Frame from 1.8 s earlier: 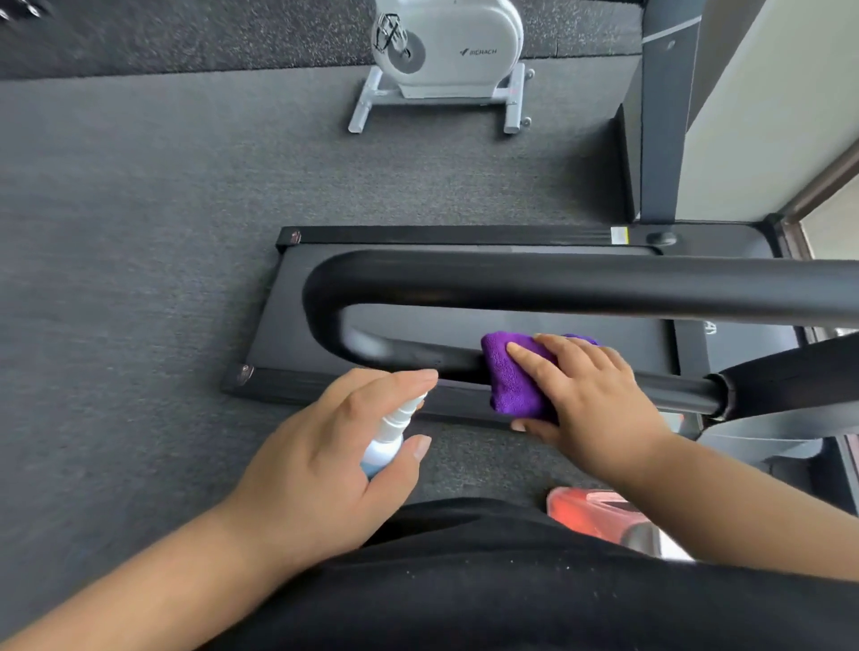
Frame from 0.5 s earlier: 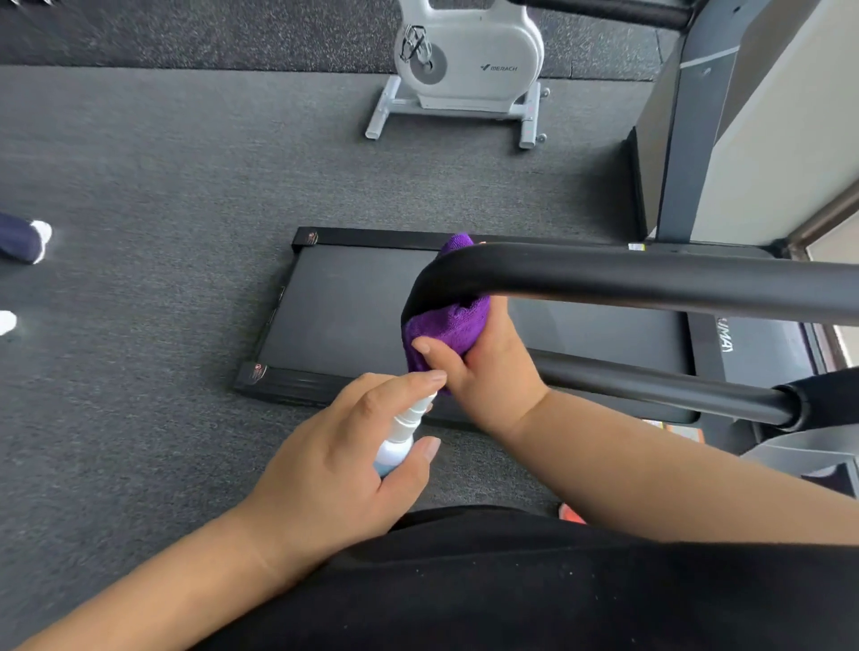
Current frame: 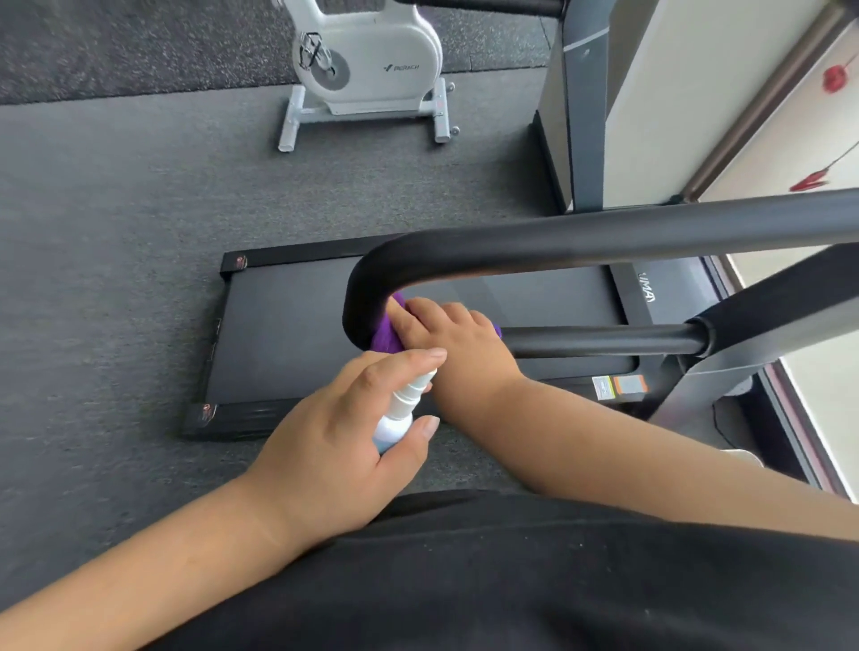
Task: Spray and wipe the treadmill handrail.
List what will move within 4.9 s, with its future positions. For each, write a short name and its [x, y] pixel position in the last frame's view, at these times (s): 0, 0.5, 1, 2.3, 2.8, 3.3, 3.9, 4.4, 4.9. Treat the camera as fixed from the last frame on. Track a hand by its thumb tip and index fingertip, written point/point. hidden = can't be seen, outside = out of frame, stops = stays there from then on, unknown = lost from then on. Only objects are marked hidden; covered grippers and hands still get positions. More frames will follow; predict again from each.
small white spray bottle: [393, 424] [411, 413] [450, 404] [422, 389] [494, 374] [446, 378] [483, 347] [612, 317] [608, 330]
purple cloth: [392, 333] [530, 339] [441, 329] [480, 331] [632, 340] [538, 375] [542, 443] [605, 433] [643, 431]
left hand: [433, 421]/[434, 344] [450, 409]/[452, 333] [484, 403]/[487, 329] [451, 393]/[463, 332] [517, 377]/[526, 318] [464, 373]/[462, 323] [492, 348]/[493, 309] [610, 323]/[622, 295] [674, 324]/[685, 298]
right hand: [416, 378]/[391, 295] [510, 356]/[525, 282] [408, 371]/[402, 297] [418, 374]/[404, 299] [612, 384]/[618, 311] [520, 424]/[501, 369] [554, 468]/[516, 415] [602, 457]/[584, 395] [639, 448]/[618, 392]

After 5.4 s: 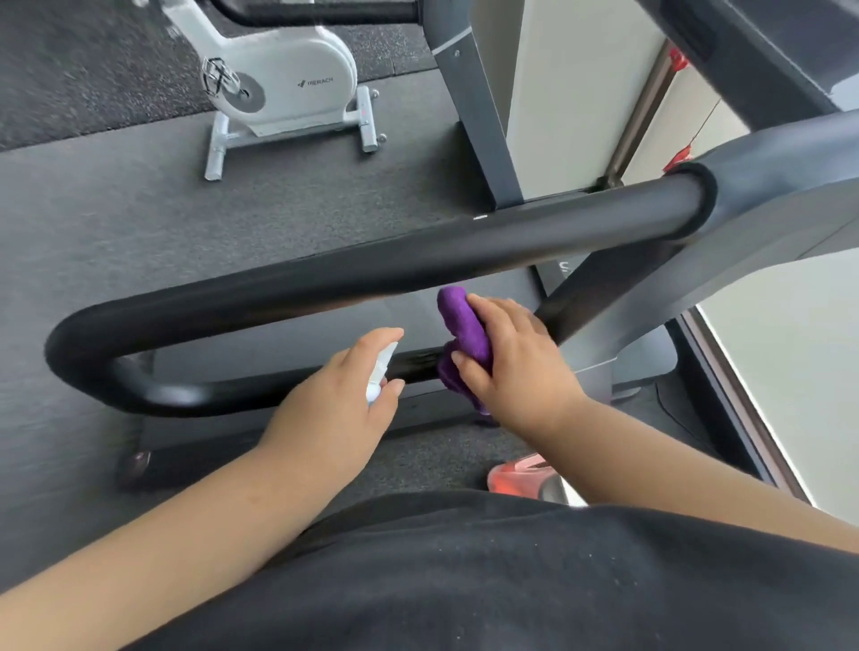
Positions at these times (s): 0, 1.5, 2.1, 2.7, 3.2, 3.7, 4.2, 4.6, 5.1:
small white spray bottle: [376, 384] [212, 476] [202, 478] [119, 508] [29, 502] [69, 486] [39, 499] [139, 473] [293, 452]
purple cloth: [466, 342] [346, 376] [272, 386] [199, 398] [163, 392] [263, 388] [200, 408] [249, 374] [410, 364]
left hand: [397, 378]/[394, 328] [246, 462]/[224, 408] [236, 469]/[217, 416] [158, 499]/[150, 436] [69, 495]/[63, 441] [111, 484]/[102, 431] [87, 491]/[70, 435] [179, 472]/[176, 413] [327, 449]/[327, 394]
right hand: [456, 353]/[471, 301] [337, 429]/[337, 336] [263, 426]/[253, 345] [169, 432]/[178, 352] [101, 435]/[173, 350] [267, 425]/[252, 357] [156, 454]/[190, 362] [245, 422]/[235, 356] [419, 405]/[405, 332]

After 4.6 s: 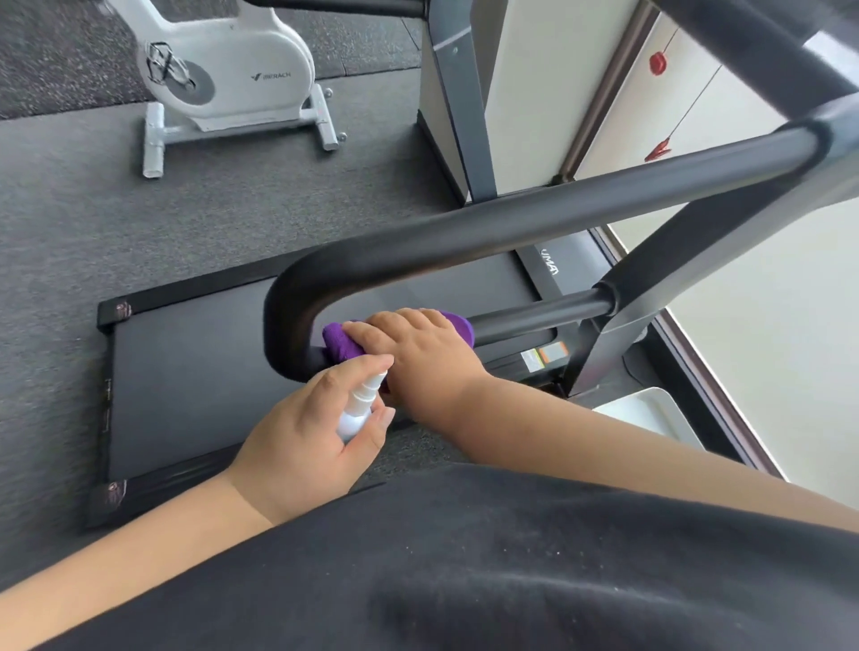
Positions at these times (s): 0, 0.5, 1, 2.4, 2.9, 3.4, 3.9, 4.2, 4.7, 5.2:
small white spray bottle: [353, 417] [491, 384] [459, 402] [511, 414] [550, 382] [547, 390] [413, 484] [234, 573] [90, 574] outside
purple cloth: [369, 338] [509, 320] [551, 309] [537, 311] [579, 331] [569, 310] [485, 339] [364, 388] [188, 523] [8, 454]
left hand: [388, 414]/[385, 354] [515, 380]/[515, 328] [484, 395]/[481, 341] [535, 413]/[539, 360] [571, 376]/[561, 329] [568, 384]/[552, 332] [438, 469]/[424, 414] [272, 556]/[269, 487] [183, 519]/[122, 430] outside
right hand: [368, 387]/[354, 321] [520, 358]/[503, 290] [556, 336]/[546, 281] [543, 347]/[536, 284] [582, 374]/[562, 318] [557, 349]/[555, 282] [451, 390]/[449, 317] [331, 425]/[338, 349] [207, 510]/[205, 416] outside/[103, 344]

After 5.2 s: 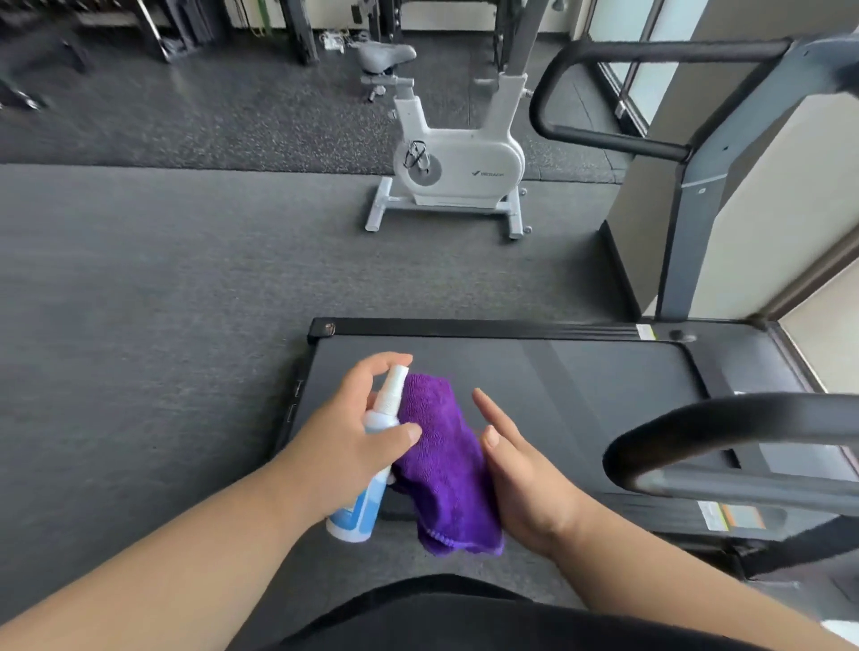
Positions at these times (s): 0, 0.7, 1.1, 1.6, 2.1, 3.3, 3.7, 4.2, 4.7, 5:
small white spray bottle: [370, 463] [84, 322] outside [64, 149] [161, 92] [420, 27] [502, 18] [549, 5] [569, 27] [579, 24]
purple cloth: [447, 467] [162, 310] [27, 251] [116, 159] [206, 108] [425, 45] [492, 28] [541, 2] [572, 33] [580, 37]
left hand: [414, 428]/[415, 363] [134, 300]/[116, 253] [1, 249]/outside [98, 152]/[97, 115] [183, 96]/[183, 68] [426, 40]/[437, 13] [504, 27]/[520, 2] [551, 4]/outside [576, 33]/[602, 1] [584, 34]/[609, 3]
right hand: [467, 444]/[469, 391] [162, 320]/[183, 261] [13, 252]/[67, 208] [110, 155]/[151, 136] [210, 107]/[227, 89] [425, 45]/[443, 37] [493, 27]/[510, 18] outside [580, 25]/[603, 35] [564, 40]/[594, 36]

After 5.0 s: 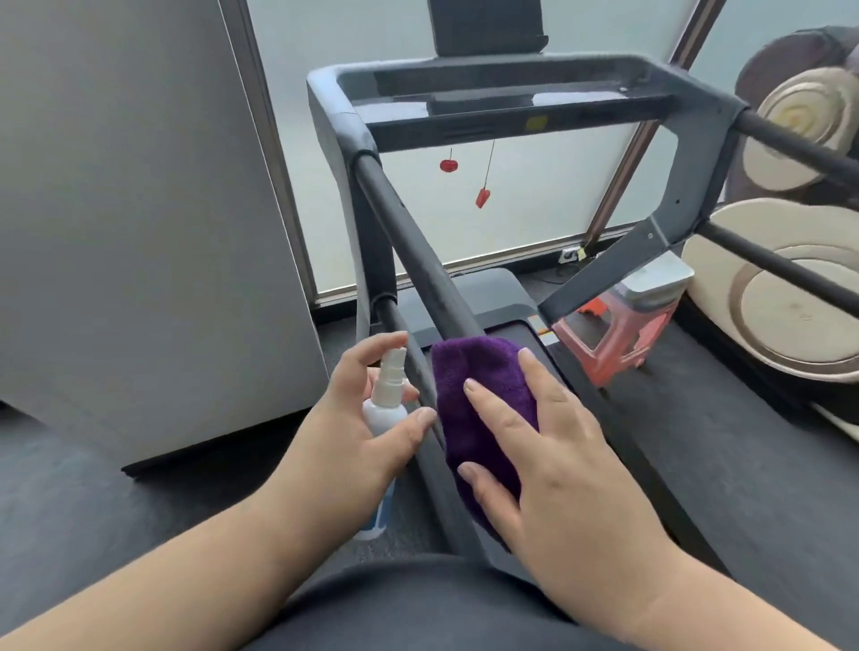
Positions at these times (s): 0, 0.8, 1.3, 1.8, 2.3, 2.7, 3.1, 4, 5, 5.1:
small white spray bottle: [384, 436] [275, 308] [256, 283] [233, 260] [197, 238] [191, 237] [222, 247] [223, 283] [373, 494] [378, 505]
purple cloth: [483, 416] [398, 298] [393, 255] [379, 237] [357, 194] [362, 202] [364, 207] [370, 217] [492, 446] [498, 463]
left hand: [434, 415]/[415, 339] [323, 308]/[302, 235] [299, 291]/[283, 225] [271, 262]/[254, 201] [235, 244]/[211, 178] [230, 243]/[203, 180] [256, 249]/[236, 190] [263, 290]/[242, 223] [423, 505]/[418, 430] [427, 518]/[426, 443]
right hand: [468, 468]/[471, 383] [376, 265]/[425, 266] [372, 231]/[424, 211] [374, 233]/[398, 181] [350, 180]/[375, 141] [351, 193]/[382, 147] [358, 194]/[381, 150] [364, 203]/[365, 161] [484, 450]/[523, 393] [488, 470]/[527, 421]

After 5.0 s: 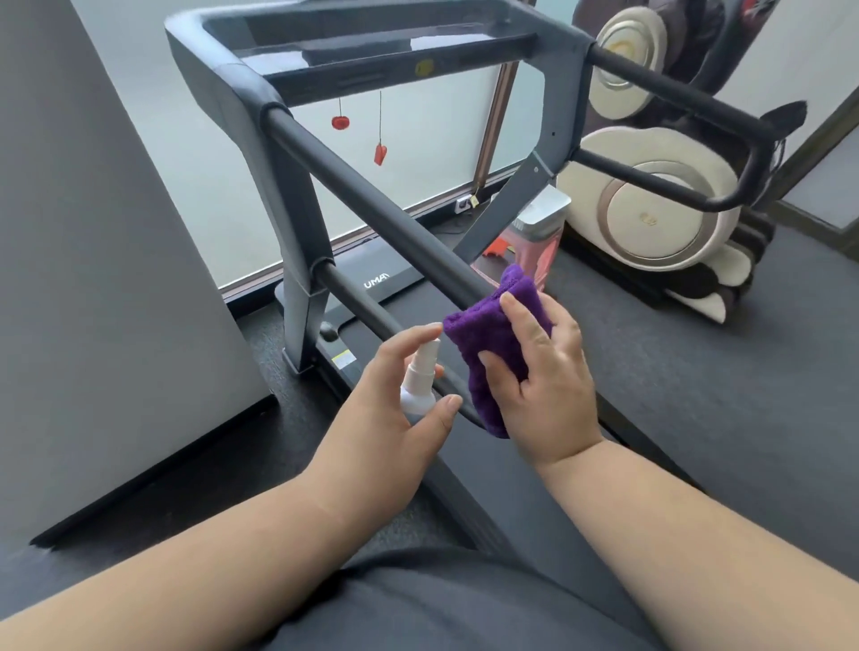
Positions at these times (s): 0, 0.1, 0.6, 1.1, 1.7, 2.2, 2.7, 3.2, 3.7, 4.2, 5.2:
small white spray bottle: [417, 401] [426, 408] [453, 443] [438, 440] [309, 288] [196, 237] [151, 170] [141, 131] [270, 133] [280, 155] [465, 306]
purple cloth: [494, 342] [501, 356] [518, 421] [488, 341] [382, 213] [318, 155] [298, 137] [228, 244] [240, 230] [261, 224] [408, 434]
left hand: [459, 400]/[448, 332] [466, 408]/[459, 340] [491, 438]/[487, 370] [480, 431]/[467, 363] [353, 295]/[330, 221] [239, 240]/[210, 176] [203, 177]/[155, 100] [185, 138]/[148, 69] [279, 136]/[287, 99] [290, 158]/[301, 119] [468, 314]/[494, 274]
right hand: [488, 348]/[510, 291] [492, 366]/[518, 313] [507, 429]/[551, 378] [476, 339]/[494, 275] [351, 210]/[354, 155] [278, 145]/[284, 98] [263, 151]/[264, 134] [237, 239]/[233, 199] [229, 211]/[264, 178] [252, 209]/[288, 174] [406, 445]/[417, 359]

